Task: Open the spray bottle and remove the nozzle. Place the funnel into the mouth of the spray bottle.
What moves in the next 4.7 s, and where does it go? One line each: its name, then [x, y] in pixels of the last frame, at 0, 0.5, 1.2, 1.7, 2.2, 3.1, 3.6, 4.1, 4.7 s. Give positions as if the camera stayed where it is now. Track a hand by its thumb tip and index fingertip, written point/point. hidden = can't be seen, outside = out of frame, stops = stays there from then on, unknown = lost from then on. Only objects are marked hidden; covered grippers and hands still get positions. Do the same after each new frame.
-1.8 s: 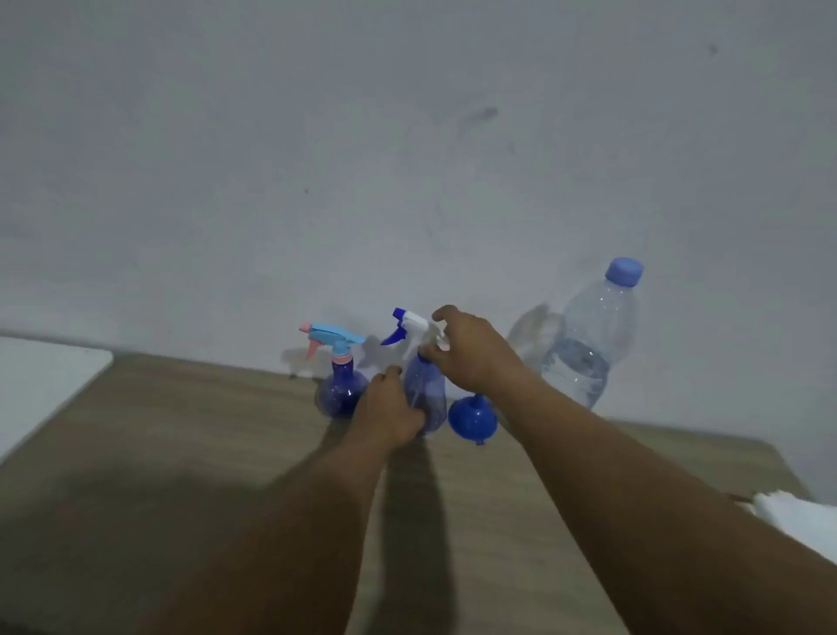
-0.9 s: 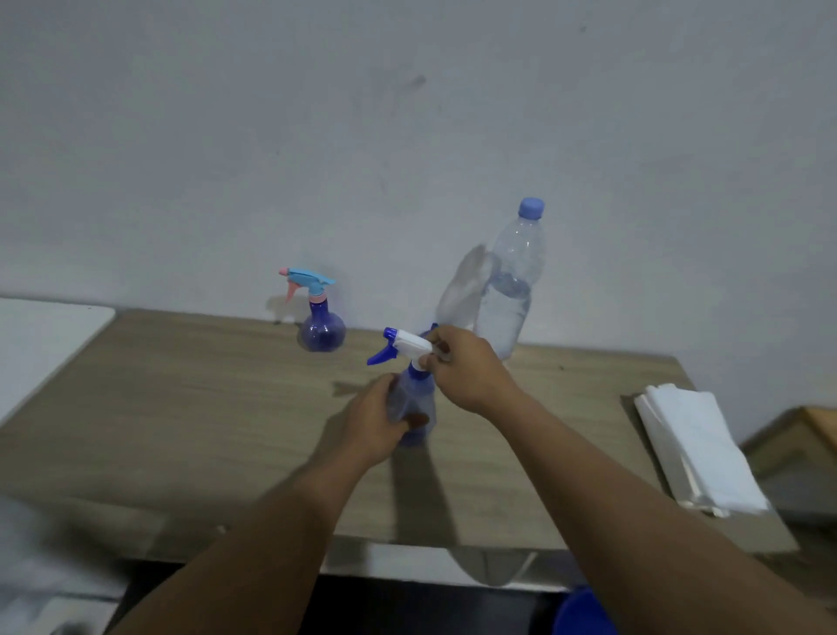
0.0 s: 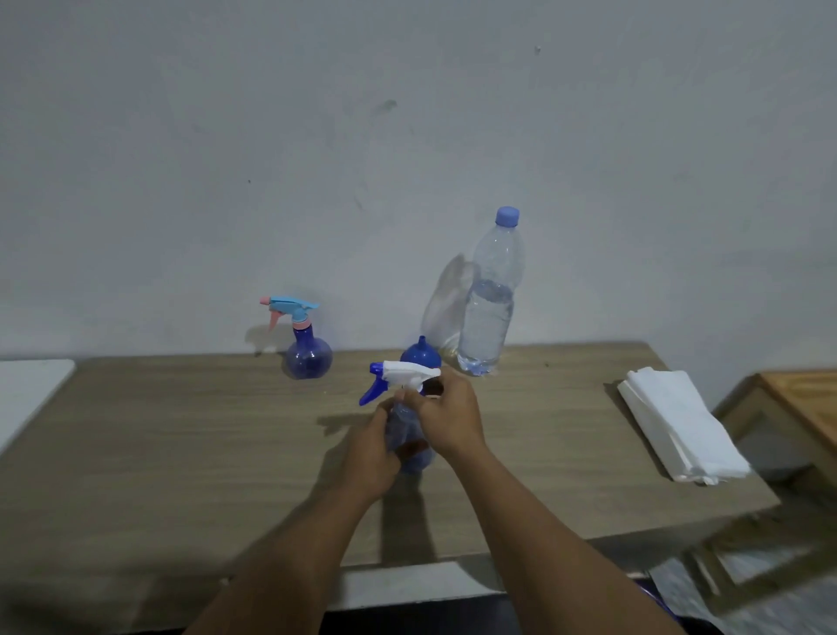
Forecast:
white and blue spray nozzle: [403, 376] [414, 378] [413, 378] [411, 379] [414, 378] [431, 298] [476, 356] [460, 429] [460, 434]
left hand: [417, 438]/[400, 404] [405, 440]/[396, 411] [414, 444]/[402, 401] [411, 447]/[402, 401] [415, 446]/[399, 400] [411, 419]/[416, 421] [422, 444]/[397, 400] [423, 437]/[398, 394] [418, 437]/[386, 399]
right hand: [403, 393]/[414, 381] [411, 401]/[408, 387] [414, 404]/[410, 382] [406, 401]/[412, 379] [407, 402]/[410, 383] [441, 311]/[445, 276] [494, 366]/[492, 350] [484, 437]/[479, 431] [456, 396]/[458, 371]

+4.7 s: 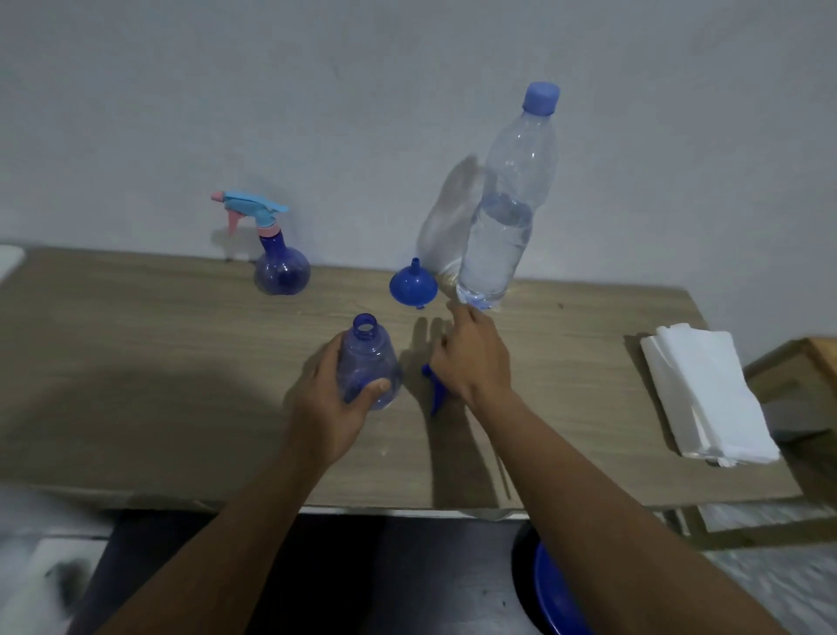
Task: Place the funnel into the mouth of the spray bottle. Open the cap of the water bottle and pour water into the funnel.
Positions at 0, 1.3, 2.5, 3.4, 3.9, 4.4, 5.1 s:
blue funnel: [413, 285] [414, 253] [357, 308] stops
clear plastic water bottle: [506, 204] [506, 204] [506, 204] [506, 204] [510, 204] [521, 210] [603, 302]
light blue bottle cap: [540, 98] [540, 98] [540, 98] [540, 98] [536, 99] [544, 111] [659, 194]
left hand: [387, 382]/[355, 334] [384, 381]/[354, 333] [383, 388]/[355, 336] [429, 414]/[416, 420] [511, 257]/[471, 213] [532, 254]/[490, 218] [600, 363]/[560, 298]
right hand: [442, 337]/[449, 308] [401, 265]/[433, 221] [340, 342]/[389, 269] [455, 243]/[492, 202] [507, 174]/[555, 119] [519, 192]/[554, 125] [609, 290]/[663, 212]

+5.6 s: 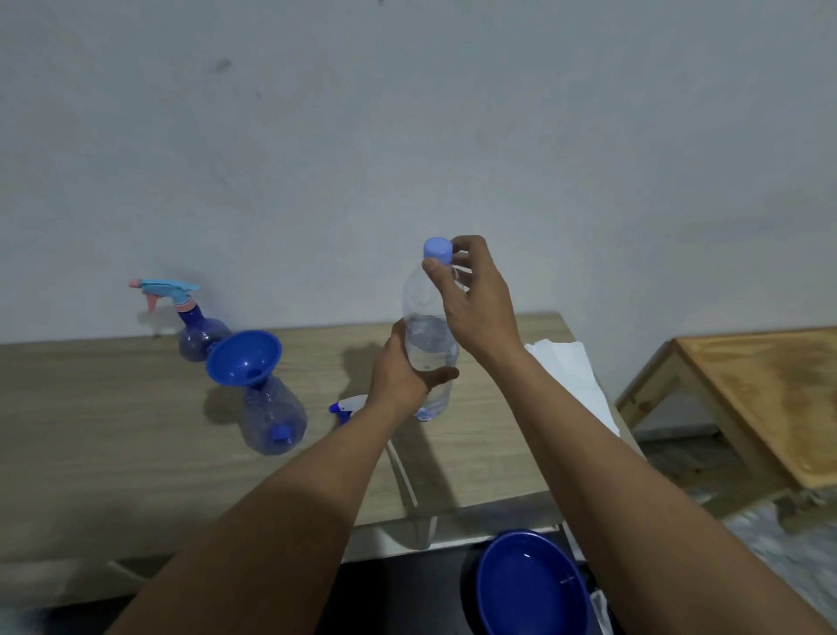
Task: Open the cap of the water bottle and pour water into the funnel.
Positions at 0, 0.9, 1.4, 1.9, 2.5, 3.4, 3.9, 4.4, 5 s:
clear plastic water bottle: [432, 330] [432, 327] [432, 326] [432, 324] [430, 323] [427, 320] [427, 320] [422, 322] [414, 321]
light blue bottle cap: [437, 250] [438, 246] [439, 246] [438, 242] [437, 239] [462, 429] [447, 439] stops
left hand: [463, 364]/[423, 329] [461, 358]/[420, 323] [459, 358]/[422, 324] [458, 358]/[420, 322] [455, 356]/[419, 321] [451, 362]/[410, 319] [450, 361]/[406, 315] [343, 389]/[304, 391] [290, 361]/[230, 338]
right hand: [430, 261]/[445, 252] [433, 247]/[432, 238] [426, 250]/[438, 245] [426, 243]/[443, 241] [428, 242]/[431, 232] [456, 433]/[464, 421] [449, 446]/[453, 421] [394, 323]/[473, 261] [395, 305]/[440, 247]

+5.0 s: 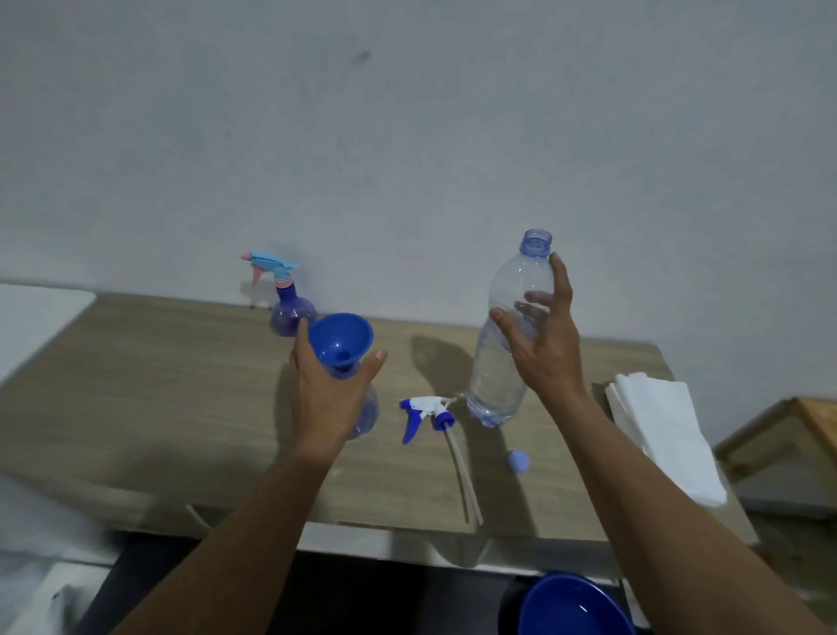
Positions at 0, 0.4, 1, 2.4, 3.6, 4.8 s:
clear plastic water bottle: [511, 330] [499, 294] [488, 367] [505, 363] [514, 352] [445, 302]
right hand: [493, 310]/[552, 255] [467, 270]/[494, 183] [422, 349]/[387, 270] [431, 359]/[381, 299] [437, 353]/[383, 292] [421, 291]/[427, 221]

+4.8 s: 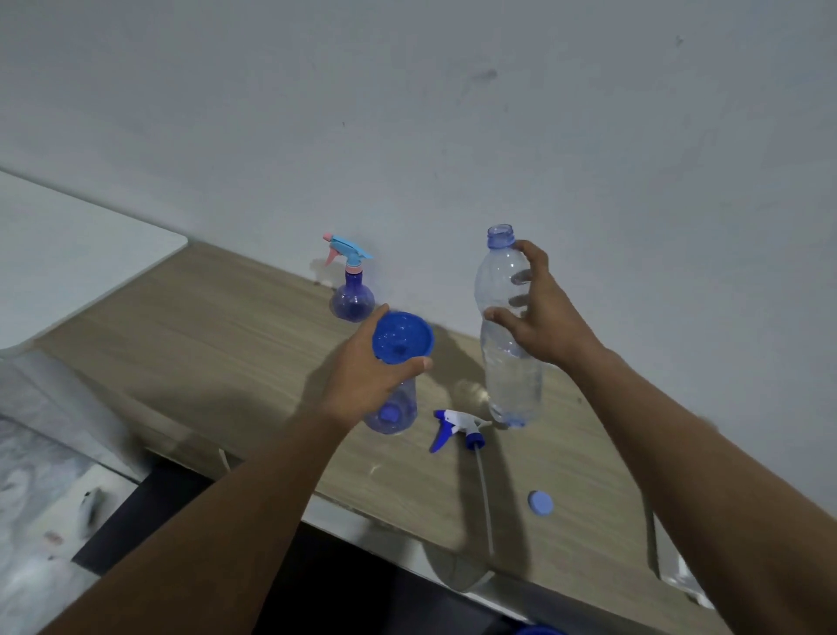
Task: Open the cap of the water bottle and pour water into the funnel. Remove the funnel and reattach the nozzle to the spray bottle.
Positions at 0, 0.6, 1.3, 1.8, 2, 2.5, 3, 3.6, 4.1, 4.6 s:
translucent blue spray bottle body: [394, 403] [394, 403] [396, 397] [398, 399] [399, 398] [398, 398] [398, 399] [392, 396] [391, 396] [384, 389]
blue funnel: [402, 339] [403, 340] [402, 339] [395, 332] [393, 332] [396, 332] [396, 333] [388, 330] [390, 326] [410, 311]
clear plastic water bottle: [510, 329] [496, 312] [491, 304] stops
left hand: [429, 365]/[408, 329] [433, 362]/[400, 313] [415, 390]/[373, 323] [399, 396]/[389, 369] [403, 394]/[391, 369] [402, 392]/[395, 366] [404, 391]/[396, 366] [404, 391]/[392, 366] [396, 393]/[390, 362] [388, 388]/[385, 357]
right hand: [489, 311]/[512, 246] [477, 302]/[530, 245] [462, 331]/[519, 276] [371, 352]/[408, 336] [371, 353]/[407, 335] [373, 349]/[408, 325] [373, 354]/[407, 312] [374, 355]/[384, 301] [372, 342]/[384, 288] [398, 336]/[417, 292]

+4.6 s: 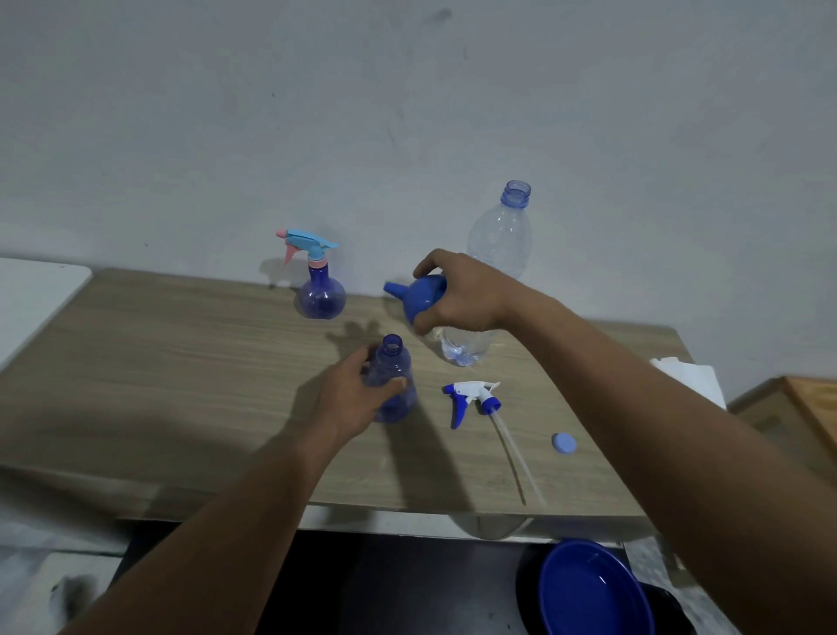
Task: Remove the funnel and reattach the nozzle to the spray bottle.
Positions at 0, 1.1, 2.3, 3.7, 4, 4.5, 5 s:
translucent blue spray bottle body: [391, 381] [370, 382] [395, 394] stops
white and blue spray nozzle: [471, 393] [471, 393] [478, 360] [393, 331] [386, 339] [402, 332] [406, 332]
blue funnel: [421, 297] [404, 354] [394, 356] stops
left hand: [405, 382]/[391, 350] [383, 389]/[374, 353] [414, 395]/[397, 356] [416, 398]/[403, 371] [419, 398]/[402, 373] [416, 401]/[399, 368] [414, 403]/[402, 374]
right hand: [416, 327]/[417, 275] [400, 380]/[413, 340] [483, 379]/[487, 356] [405, 342]/[401, 326] [397, 349]/[391, 334] [395, 367]/[393, 358] [398, 364]/[401, 359]

